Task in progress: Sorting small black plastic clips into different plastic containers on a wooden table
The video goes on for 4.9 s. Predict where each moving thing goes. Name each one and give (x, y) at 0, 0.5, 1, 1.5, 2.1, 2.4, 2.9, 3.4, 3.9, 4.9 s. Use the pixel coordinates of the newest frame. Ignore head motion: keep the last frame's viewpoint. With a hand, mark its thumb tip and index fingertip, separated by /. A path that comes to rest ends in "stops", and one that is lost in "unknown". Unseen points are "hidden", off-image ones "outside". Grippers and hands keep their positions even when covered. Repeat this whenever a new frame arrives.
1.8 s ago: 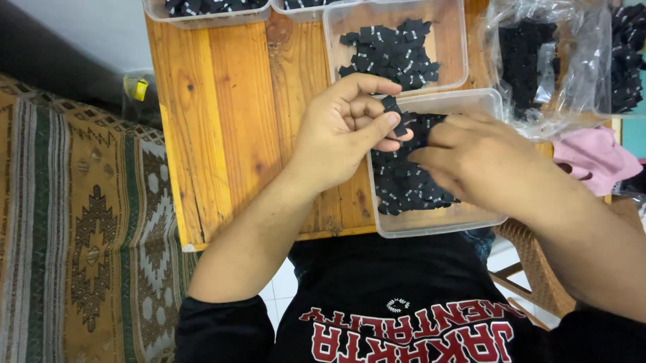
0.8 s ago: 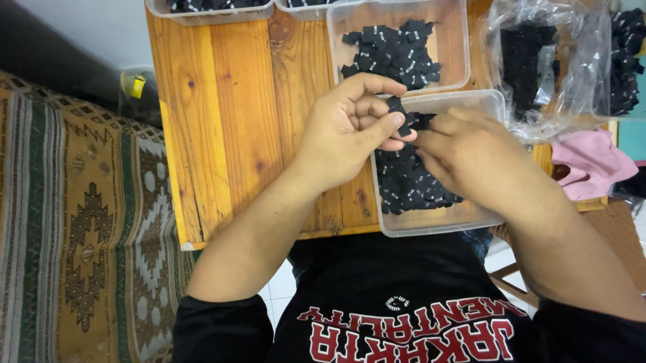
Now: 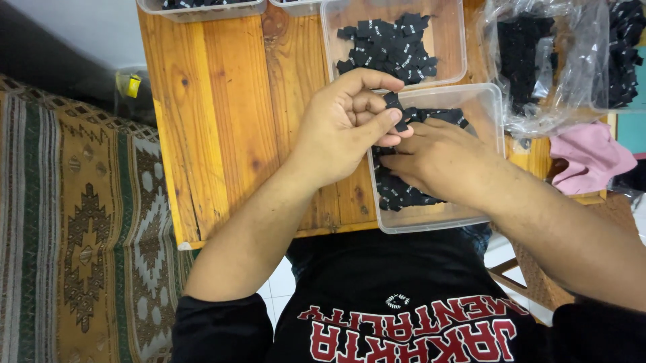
bunch of small black clips: (396, 111) (395, 111) (401, 133) (408, 134) (404, 130) (410, 130) (403, 134) (397, 122) (348, 82) (365, 120)
left hand: (399, 113)/(403, 91) (400, 114)/(404, 91) (407, 126)/(416, 123) (413, 144)/(422, 126) (407, 136)/(412, 119) (406, 134)/(415, 118) (418, 146)/(421, 119) (407, 131)/(415, 109) (347, 79)/(351, 60) (361, 94)/(390, 95)
right hand: (394, 170)/(394, 166) (402, 158)/(411, 158) (431, 141)/(441, 141) (428, 131)/(441, 141) (424, 129)/(423, 130) (431, 114)/(439, 123) (424, 119)/(433, 140) (440, 122)/(458, 114) (392, 192)/(381, 191) (402, 118)/(401, 122)

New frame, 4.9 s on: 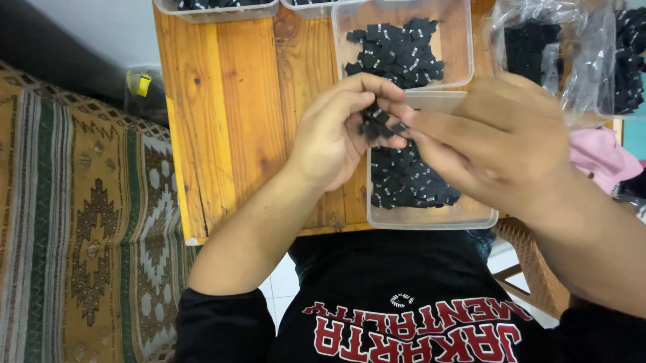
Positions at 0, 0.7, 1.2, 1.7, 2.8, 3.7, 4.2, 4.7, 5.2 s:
bunch of small black clips: (374, 121) (347, 111) (353, 114) (356, 115) (362, 120) (375, 126) (375, 125) (372, 118) (373, 117)
left hand: (372, 96)/(400, 98) (338, 77)/(366, 88) (341, 77)/(375, 86) (346, 75)/(382, 85) (351, 76)/(400, 83) (389, 120)/(411, 95) (378, 124)/(407, 97) (374, 115)/(401, 89) (376, 114)/(402, 91)
right hand: (412, 120)/(412, 124) (386, 168)/(387, 164) (382, 163)/(398, 171) (416, 153)/(404, 157) (441, 87)/(430, 60) (489, 139)/(484, 126) (472, 138)/(477, 121) (473, 188)/(483, 201) (470, 184)/(480, 196)

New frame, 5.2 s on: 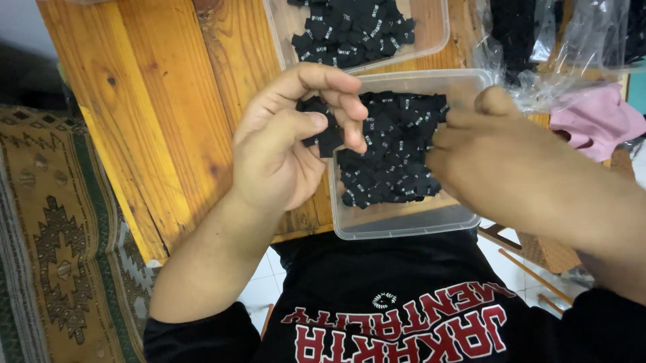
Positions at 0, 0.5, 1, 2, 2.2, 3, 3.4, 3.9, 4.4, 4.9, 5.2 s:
bunch of small black clips: (321, 125) (336, 153) (326, 136) (321, 125) (320, 126) (330, 143) (332, 143) (304, 121) outside hidden hidden
left hand: (324, 120)/(353, 87) (347, 122)/(382, 108) (359, 121)/(372, 98) (358, 114)/(364, 100) (357, 117)/(366, 102) (362, 125)/(379, 116) (373, 152)/(379, 134) (317, 89)/(319, 81) outside (431, 25)/(440, 3) (421, 163)/(436, 136)
right hand: (453, 172)/(465, 185) (361, 152)/(373, 146) (406, 138)/(441, 156) (450, 148)/(452, 159) (444, 157)/(465, 168) (416, 188)/(461, 184) (397, 152)/(449, 167) (474, 133)/(536, 127) (529, 146)/(536, 154) (545, 172)/(555, 170) (501, 178)/(516, 186)

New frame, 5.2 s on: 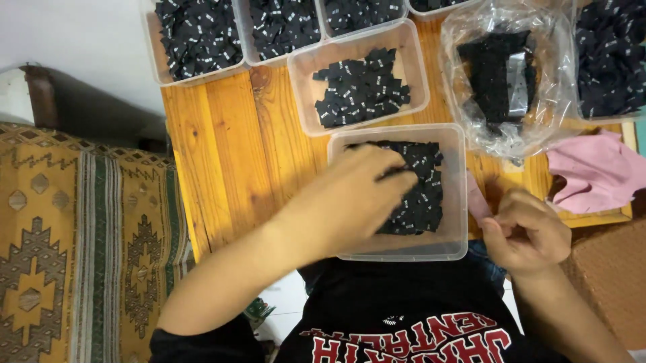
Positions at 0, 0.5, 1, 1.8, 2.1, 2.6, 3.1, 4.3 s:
left hand: (399, 196)/(413, 175) (403, 207)/(408, 205) (400, 199)/(414, 189) (408, 201)/(417, 189) (367, 172)/(369, 176) (296, 125)/(307, 151) (287, 115)/(297, 146) (264, 130)/(271, 131)
right hand: (481, 214)/(499, 223) (474, 210)/(489, 224) (475, 219)/(485, 197) (471, 251)/(462, 203) (489, 235)/(487, 183) (493, 216)/(480, 177) (522, 239)/(504, 192) (382, 191)/(364, 166)

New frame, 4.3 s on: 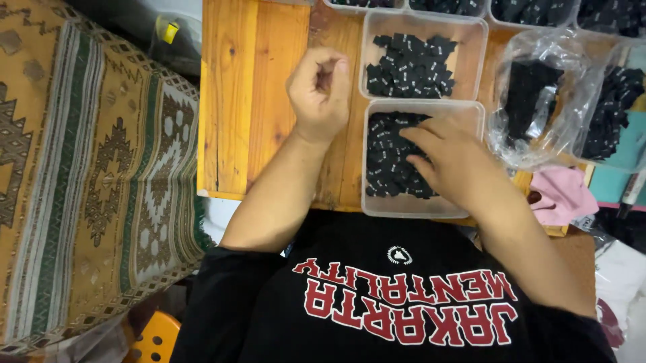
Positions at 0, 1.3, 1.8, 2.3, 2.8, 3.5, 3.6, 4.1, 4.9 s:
left hand: (342, 64)/(348, 68) (416, 152)/(425, 126) (380, 97)/(384, 95) (372, 95)/(379, 94) (382, 97)/(389, 97) (384, 99)/(394, 100) (383, 99)/(393, 101) (382, 99)/(392, 97) (390, 104)/(390, 95)
right hand: (411, 157)/(403, 130) (438, 147)/(439, 165) (422, 172)/(417, 129) (415, 198)/(413, 176) (403, 199)/(404, 180) (392, 191)/(387, 178) (408, 166)/(403, 140) (433, 162)/(434, 159) (412, 176)/(397, 171)

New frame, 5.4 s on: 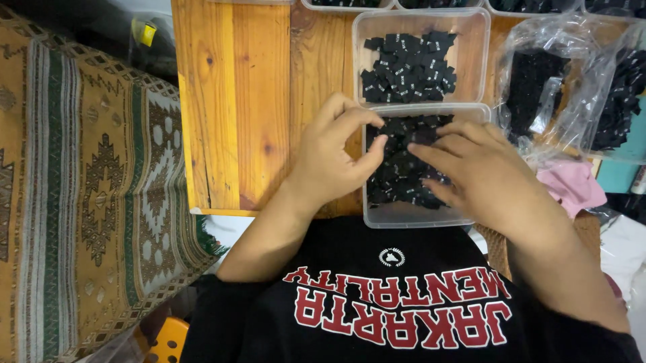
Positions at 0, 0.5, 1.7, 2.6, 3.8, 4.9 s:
clear plastic container of black clips: (427, 166) (424, 178) (415, 173) stops
small black clip: hidden hidden hidden hidden (383, 168) (353, 171)
left hand: (383, 137)/(381, 125) (369, 176)/(361, 132) (344, 154)/(344, 127) (336, 149)/(342, 132) (380, 173)/(381, 161) (353, 159)/(358, 160)
right hand: (424, 185)/(411, 146) (410, 200)/(381, 190) (443, 163)/(437, 148) (386, 169)/(384, 165) (392, 170)/(389, 169) (411, 179)/(411, 177)

